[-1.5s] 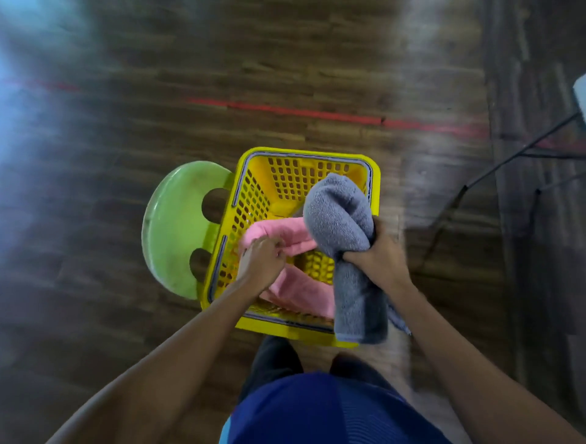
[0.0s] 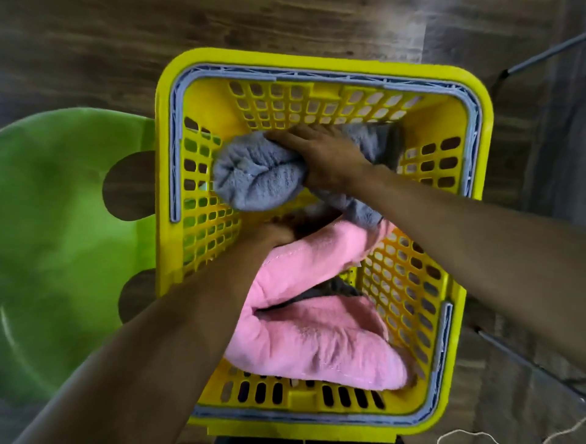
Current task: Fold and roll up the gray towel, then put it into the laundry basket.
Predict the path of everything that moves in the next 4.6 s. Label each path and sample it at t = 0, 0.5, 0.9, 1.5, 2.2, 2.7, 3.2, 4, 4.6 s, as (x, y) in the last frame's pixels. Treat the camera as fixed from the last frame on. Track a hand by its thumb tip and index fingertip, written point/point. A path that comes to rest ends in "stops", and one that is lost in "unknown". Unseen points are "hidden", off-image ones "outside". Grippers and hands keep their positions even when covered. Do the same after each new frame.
gray towel: (307, 169) (306, 174) (307, 173) (306, 187) (306, 187) (306, 187) hidden hidden hidden
rolled pink towel: (307, 316) (307, 316) (307, 316) (308, 320) (291, 329) (295, 165) (293, 178) (306, 198) (306, 198)
left hand: (299, 230)/(285, 221) (309, 239)/(304, 218) (311, 235)/(308, 211) (189, 282)/(168, 243) (186, 282)/(156, 243) (193, 257)/(164, 219) (192, 255)/(169, 215) stops
right hand: (305, 181)/(273, 135) (308, 183)/(288, 147) (306, 194)/(300, 148) (303, 299)/(299, 251) (295, 358)/(298, 278) (298, 187)/(288, 120) (289, 199)/(293, 138) (292, 347)/(290, 272) (295, 344)/(303, 269)

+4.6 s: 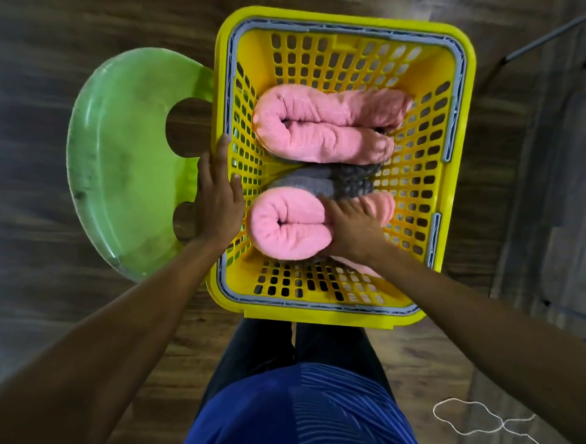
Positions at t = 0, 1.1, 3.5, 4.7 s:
rolled pink towel: (316, 226) (327, 124) stops
gray towel: (320, 181) (308, 216) (303, 215) (310, 217)
left hand: (235, 172)/(223, 133) (227, 169)/(209, 138) stops
right hand: (313, 255)/(320, 197) (310, 259)/(308, 229) (299, 212)/(306, 174) (303, 253)/(302, 232)

